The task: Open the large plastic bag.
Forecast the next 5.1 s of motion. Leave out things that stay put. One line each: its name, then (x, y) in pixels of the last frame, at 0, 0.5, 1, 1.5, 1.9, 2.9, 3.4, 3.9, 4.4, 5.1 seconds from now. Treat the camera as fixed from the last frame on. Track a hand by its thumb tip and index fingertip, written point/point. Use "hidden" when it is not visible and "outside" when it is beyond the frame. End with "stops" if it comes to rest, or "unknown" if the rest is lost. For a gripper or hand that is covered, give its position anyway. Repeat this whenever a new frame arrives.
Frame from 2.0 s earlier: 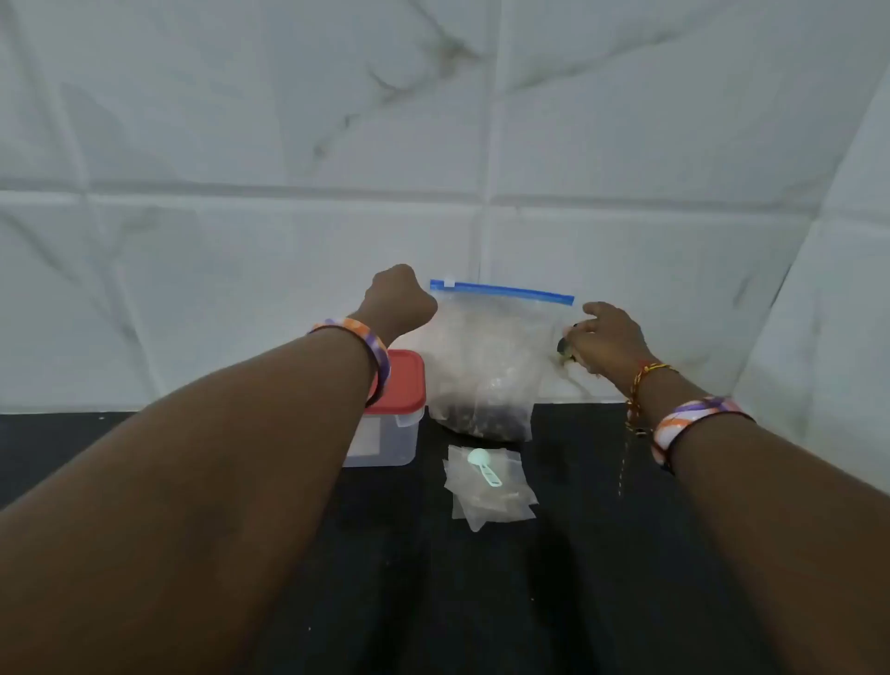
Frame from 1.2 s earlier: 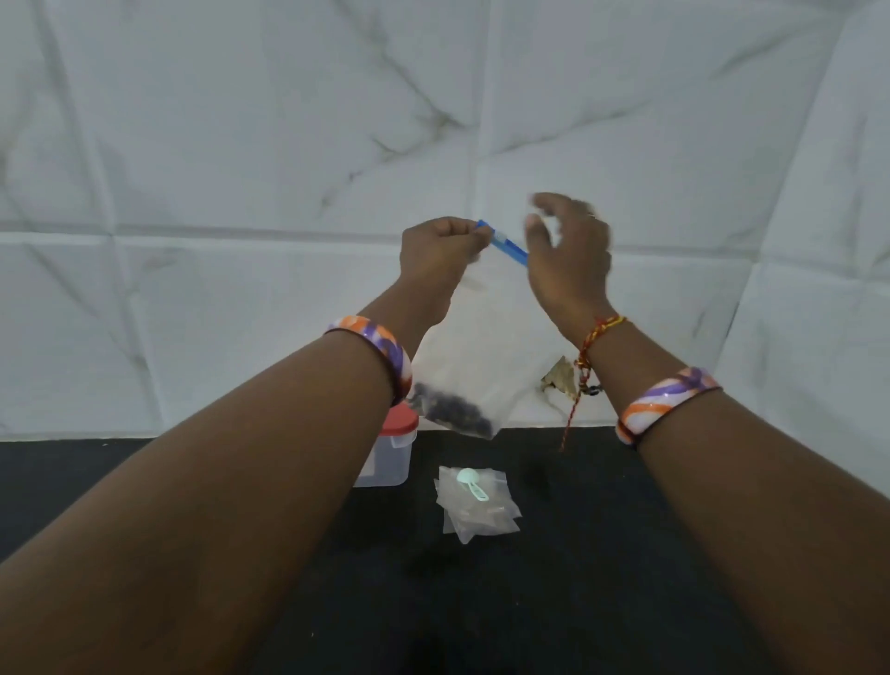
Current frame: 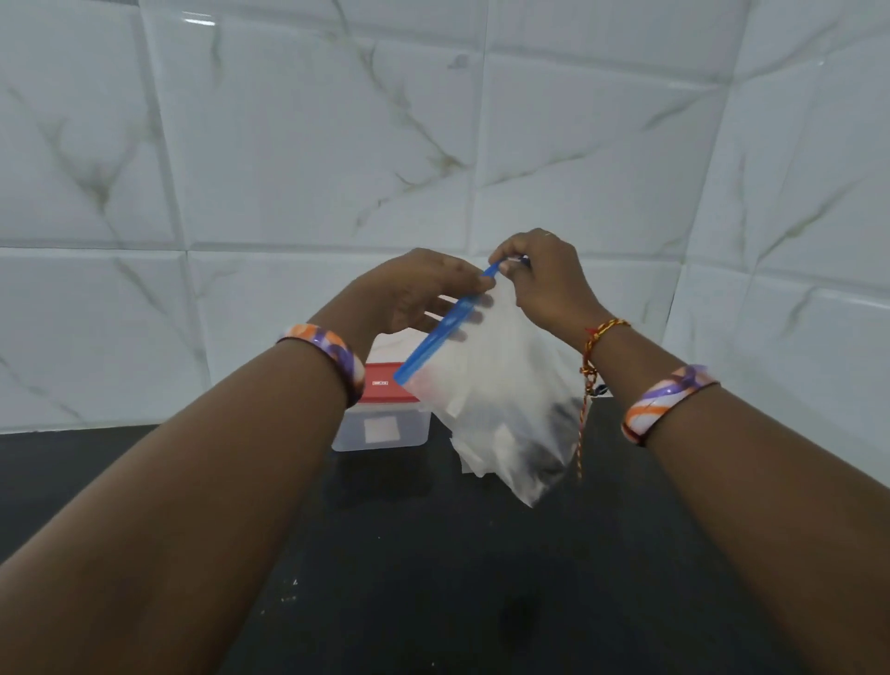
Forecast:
large clear plastic bag with blue zipper: (498, 390) (478, 409) (503, 426) (492, 406) (480, 390) (504, 383) (536, 346) (520, 358) (513, 424) (507, 472)
left hand: (487, 285)/(490, 292) (482, 304)/(492, 308) (493, 309)/(489, 344) (448, 307)/(453, 304) (481, 312)/(453, 341) (472, 334)/(482, 340) (481, 334)/(484, 374) (507, 386)/(512, 376) (516, 407)/(505, 365) (441, 435)/(482, 449)
right hand: (509, 260)/(491, 262) (486, 295)/(490, 315) (520, 338)/(511, 340) (503, 357)/(500, 364) (493, 344)/(483, 343) (535, 321)/(513, 332) (596, 327)/(567, 318) (562, 347)/(545, 349) (523, 385)/(507, 378) (518, 455)/(537, 455)

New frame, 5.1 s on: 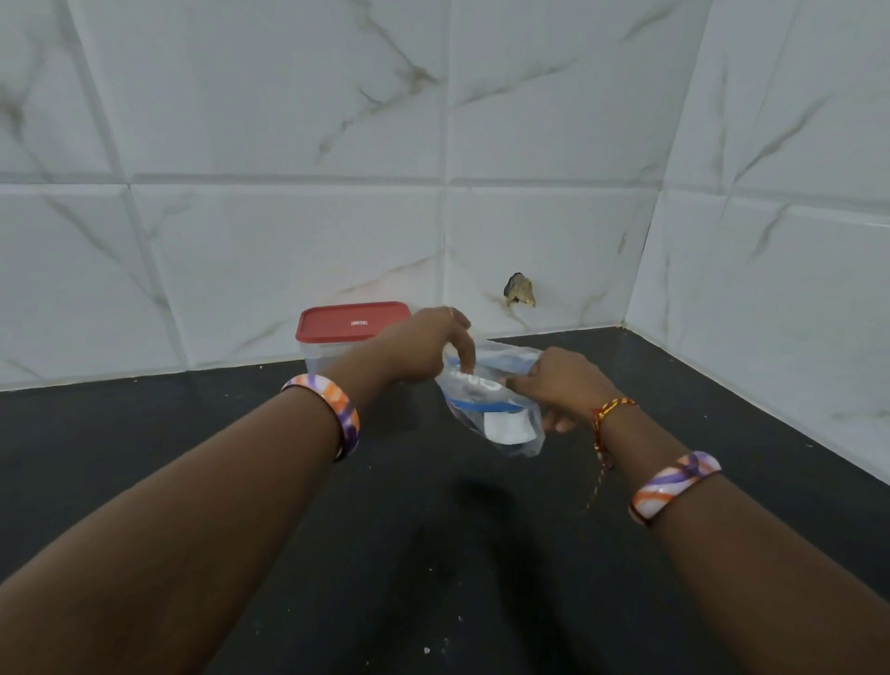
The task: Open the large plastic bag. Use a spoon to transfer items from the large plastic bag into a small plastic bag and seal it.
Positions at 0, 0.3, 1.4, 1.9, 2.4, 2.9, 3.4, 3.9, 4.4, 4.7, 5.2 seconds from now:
large clear plastic bag with blue zipper: (494, 397) (477, 397) (428, 421) stops
small mint-green plastic spoon: hidden hidden hidden (471, 333) (447, 314) (451, 293) (469, 301) (489, 310) stops
small clear zip bag: hidden hidden hidden (475, 346) (458, 328) (438, 339) (438, 344) (438, 334) (445, 320) (463, 324) (461, 327)
left hand: (428, 363)/(468, 374) (459, 388)/(435, 390) (467, 358)/(471, 359) (446, 324)/(445, 338) (415, 325)/(418, 326) (425, 318)/(427, 322) (442, 315)/(439, 319) (410, 312)/(416, 323) (468, 343)/(456, 280) (480, 357)/(487, 303) (469, 349)/(462, 319)
right hand: (505, 378)/(522, 378) (515, 393)/(497, 376) (479, 365)/(464, 353) (488, 341)/(473, 337) (478, 327)/(461, 314) (448, 298)/(453, 286) (448, 310)/(449, 302) (476, 317)/(479, 307) (457, 314)/(466, 307) (467, 320)/(468, 305) (467, 328)/(471, 309)

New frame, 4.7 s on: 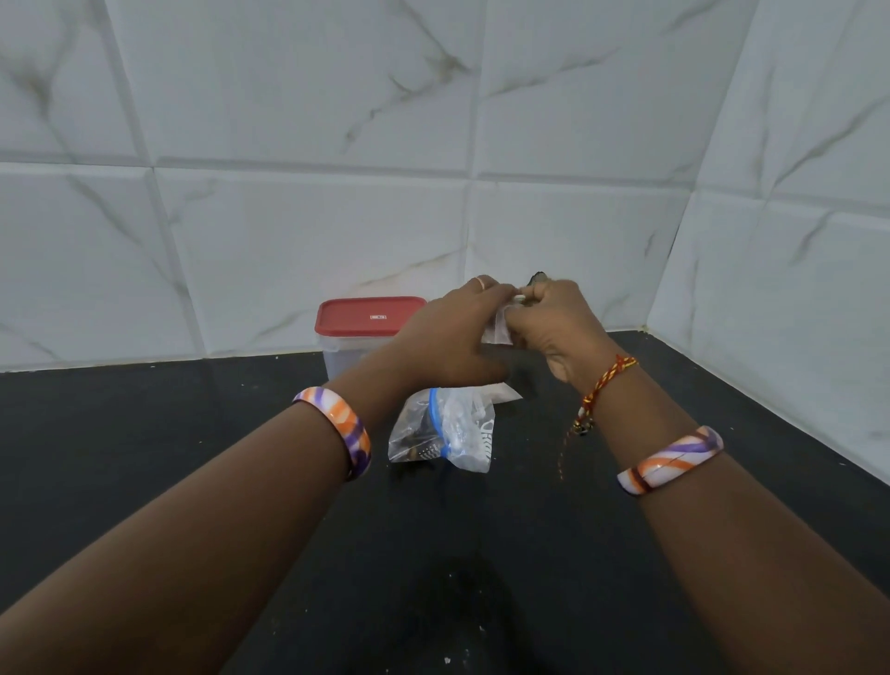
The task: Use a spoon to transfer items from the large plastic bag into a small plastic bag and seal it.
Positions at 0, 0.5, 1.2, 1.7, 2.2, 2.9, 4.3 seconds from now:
large clear plastic bag with blue zipper: (445, 427) (445, 427) (445, 427) (428, 409) (460, 385) (442, 394) (434, 395)
small mint-green plastic spoon: (520, 313) (517, 314) (483, 415) (440, 414) (458, 394) (462, 404) hidden
small clear zip bag: (499, 326) (494, 328) (419, 400) (388, 377) (430, 340) (386, 389) (401, 378)
left hand: (512, 360)/(518, 304) (499, 351)/(491, 319) (434, 419)/(399, 400) (419, 391)/(405, 385) (449, 361)/(418, 320) (417, 409)/(382, 364) (419, 378)/(393, 371)
right hand: (497, 320)/(499, 305) (495, 328)/(499, 309) (516, 405)/(503, 401) (456, 401)/(449, 408) (480, 388)/(469, 391) (496, 397)/(483, 403) (443, 392)/(441, 391)

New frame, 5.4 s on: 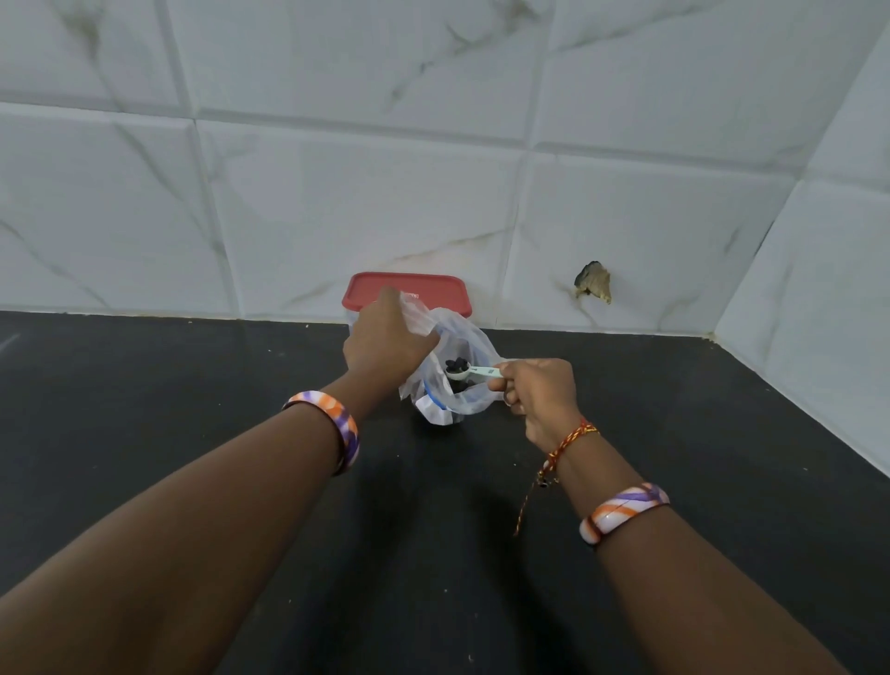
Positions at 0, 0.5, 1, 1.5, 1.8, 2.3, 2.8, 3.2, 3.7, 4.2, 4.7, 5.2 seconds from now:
large clear plastic bag with blue zipper: (453, 369) (397, 410) (397, 410) (397, 410) (442, 374) (500, 386) stops
small mint-green plastic spoon: (473, 372) (458, 332) (389, 335) (455, 371) (453, 391) (494, 390) (529, 405) (542, 367) (481, 353) (516, 409) (499, 415) (500, 427)
small clear zip bag: (417, 323) (402, 342) (398, 349) (384, 363) (402, 332) (478, 323) (464, 344) (465, 372) (475, 362) (437, 440) (425, 447) (445, 438)
left hand: (435, 326)/(402, 302) (421, 348)/(386, 311) (413, 349)/(381, 322) (403, 373)/(377, 369) (421, 347)/(409, 339) (507, 341)/(467, 307) (500, 360)/(461, 318) (489, 399)/(460, 344) (502, 385)/(470, 333) (454, 385)/(427, 357) (439, 429)/(426, 408) (454, 412)/(456, 407)
right hand: (505, 375)/(492, 376) (496, 342)/(480, 339) (416, 336)/(398, 314) (481, 359)/(472, 364) (462, 391)/(463, 389) (509, 389)/(502, 391) (558, 409)/(547, 409) (578, 379)/(562, 380) (529, 345)/(509, 332) (550, 431)/(531, 419) (512, 411)/(518, 412) (455, 462)/(460, 458)

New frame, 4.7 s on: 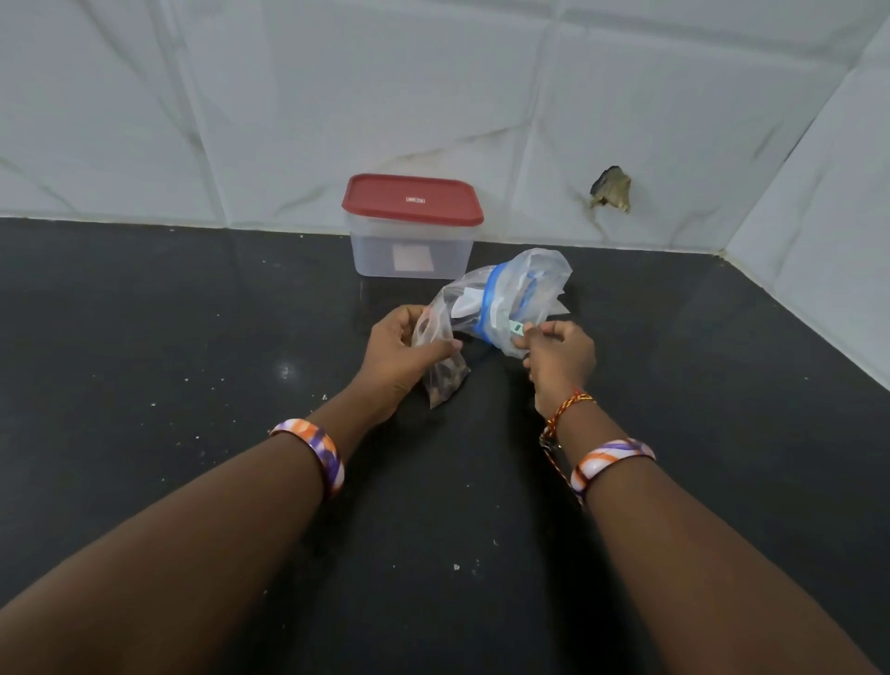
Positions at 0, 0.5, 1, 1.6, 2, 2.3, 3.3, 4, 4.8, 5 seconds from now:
small clear zip bag: (441, 356) (462, 348) (486, 380) (486, 388) stops
left hand: (456, 338)/(441, 318) (471, 321)/(473, 316) (474, 350)/(480, 346) (475, 356)/(482, 350) (472, 356)/(478, 349) (472, 357)/(480, 352) (476, 361)/(481, 359) stops
right hand: (528, 322)/(534, 324) (473, 370)/(478, 367) (501, 346)/(501, 341) (499, 352)/(497, 349) (499, 356)/(499, 347) (501, 356)/(498, 349) (495, 359)/(492, 359) (500, 356)/(495, 353) stops

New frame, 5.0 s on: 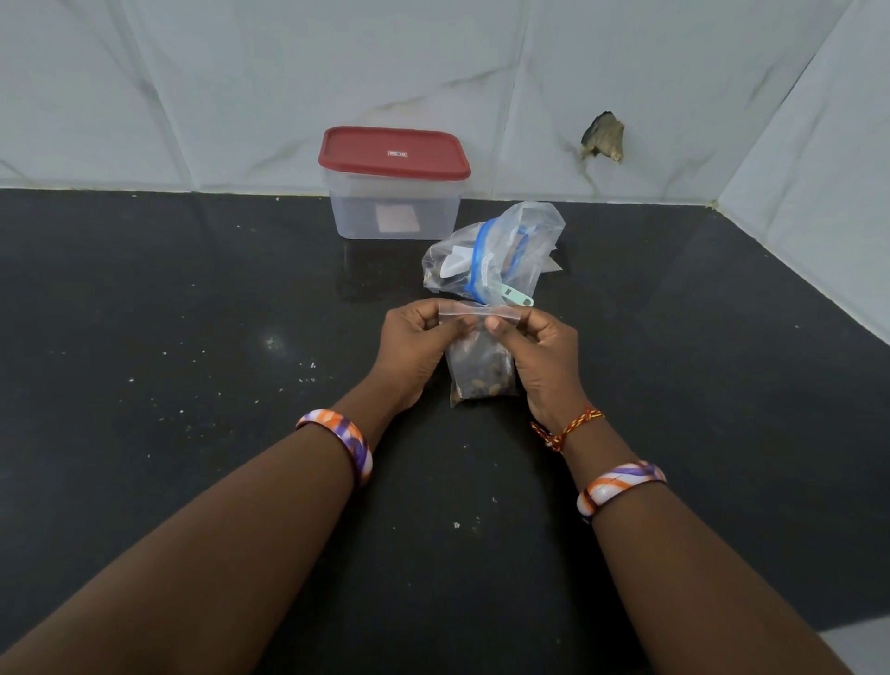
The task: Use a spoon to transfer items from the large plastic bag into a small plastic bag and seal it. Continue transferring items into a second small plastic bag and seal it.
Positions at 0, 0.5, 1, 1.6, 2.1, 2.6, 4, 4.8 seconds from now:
small clear zip bag: (480, 355) (480, 350) (481, 356) (485, 358) (482, 361) (481, 351) (347, 224) (347, 224)
left hand: (470, 323)/(476, 313) (460, 311)/(475, 307) (475, 322)/(480, 317) (466, 312)/(479, 314) (476, 324)/(482, 321) (463, 310)/(474, 311) (417, 178)/(426, 160) (502, 187)/(513, 201)
right hand: (489, 320)/(490, 310) (500, 314)/(493, 306) (490, 319)/(487, 317) (502, 319)/(496, 313) (486, 325)/(482, 315) (507, 312)/(499, 309) (440, 179)/(422, 164) (552, 234)/(550, 235)

